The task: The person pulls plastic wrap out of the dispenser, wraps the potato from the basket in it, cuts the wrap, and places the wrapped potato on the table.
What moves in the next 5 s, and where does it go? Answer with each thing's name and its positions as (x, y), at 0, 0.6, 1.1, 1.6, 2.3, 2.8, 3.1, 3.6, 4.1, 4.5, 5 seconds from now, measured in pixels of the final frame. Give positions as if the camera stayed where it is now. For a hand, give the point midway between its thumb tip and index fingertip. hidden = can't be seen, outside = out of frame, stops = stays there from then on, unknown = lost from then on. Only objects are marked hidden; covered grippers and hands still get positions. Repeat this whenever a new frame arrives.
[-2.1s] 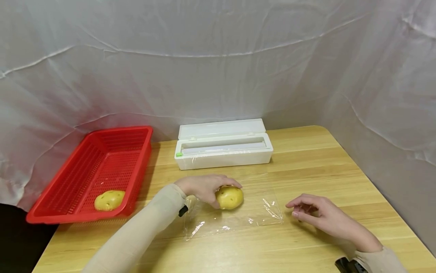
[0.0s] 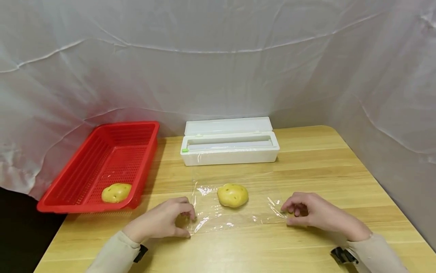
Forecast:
clear plastic wrap sheet: (236, 204) (236, 203) (235, 203) (236, 203) (236, 200) (236, 195) (236, 190) stops
left hand: (193, 229) (190, 229) (191, 230) (193, 232) (192, 224) (189, 212) (189, 204) (191, 198) (192, 198) (191, 197) (188, 195)
right hand: (285, 217) (285, 220) (286, 219) (286, 220) (286, 218) (287, 211) (287, 204) (284, 197) (281, 197) (281, 197) (284, 194)

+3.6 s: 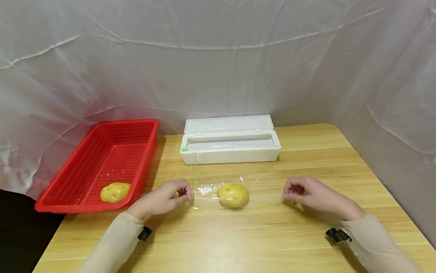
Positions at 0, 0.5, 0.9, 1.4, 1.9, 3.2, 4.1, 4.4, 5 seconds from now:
yellow potato: (233, 195) (233, 195) (233, 195) (233, 195) (233, 195) (233, 194) (233, 188) (232, 185) (231, 182)
clear plastic wrap sheet: (236, 188) (236, 189) (236, 189) (235, 189) (235, 189) (233, 186) (233, 182) (232, 180) (231, 177)
left hand: (191, 198) (192, 198) (191, 197) (188, 195) (207, 203) (229, 201) (231, 190) (229, 188) (229, 183)
right hand: (286, 197) (282, 198) (282, 198) (286, 194) (261, 200) (238, 195) (236, 185) (239, 186) (239, 182)

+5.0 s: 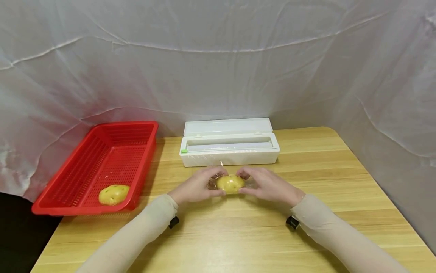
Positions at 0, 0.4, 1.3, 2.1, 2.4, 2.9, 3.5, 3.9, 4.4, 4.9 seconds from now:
yellow potato: (230, 184) (230, 181) (230, 176) (231, 174) stops
clear plastic wrap sheet: (231, 179) (230, 176) (230, 172) (230, 170) (228, 171) (225, 171) (225, 169) (225, 168) (231, 168) (231, 168)
left hand: (228, 186) (226, 179) (224, 171) (224, 169) (216, 176) (207, 175) (203, 172) (200, 164) (225, 172) (226, 171)
right hand: (238, 184) (238, 179) (240, 170) (241, 172) (241, 172) (239, 172) stops

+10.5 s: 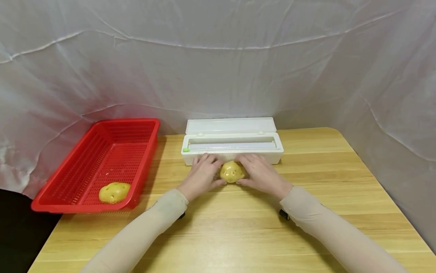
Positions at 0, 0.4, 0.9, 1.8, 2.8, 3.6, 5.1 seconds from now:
yellow potato: (232, 172) (232, 172) (232, 171) (234, 174) (234, 176) (235, 180) (236, 190)
clear plastic wrap sheet: (232, 168) (232, 168) (232, 167) (232, 168) (231, 169) (230, 171) (229, 177)
left hand: (228, 172) (227, 173) (225, 171) (226, 174) (225, 174) (218, 172) (213, 174)
right hand: (237, 172) (236, 171) (238, 170) (238, 172) (238, 173) (237, 178) (238, 192)

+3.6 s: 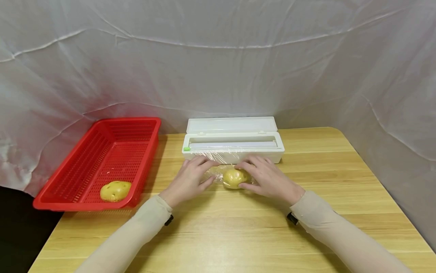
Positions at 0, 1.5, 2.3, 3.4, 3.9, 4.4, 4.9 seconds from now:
yellow potato: (236, 179) (237, 189) (236, 188) (235, 176) stops
left hand: (219, 171) (213, 174) (227, 185) (234, 174) stops
right hand: (238, 177) (239, 191) (237, 185) (238, 177) stops

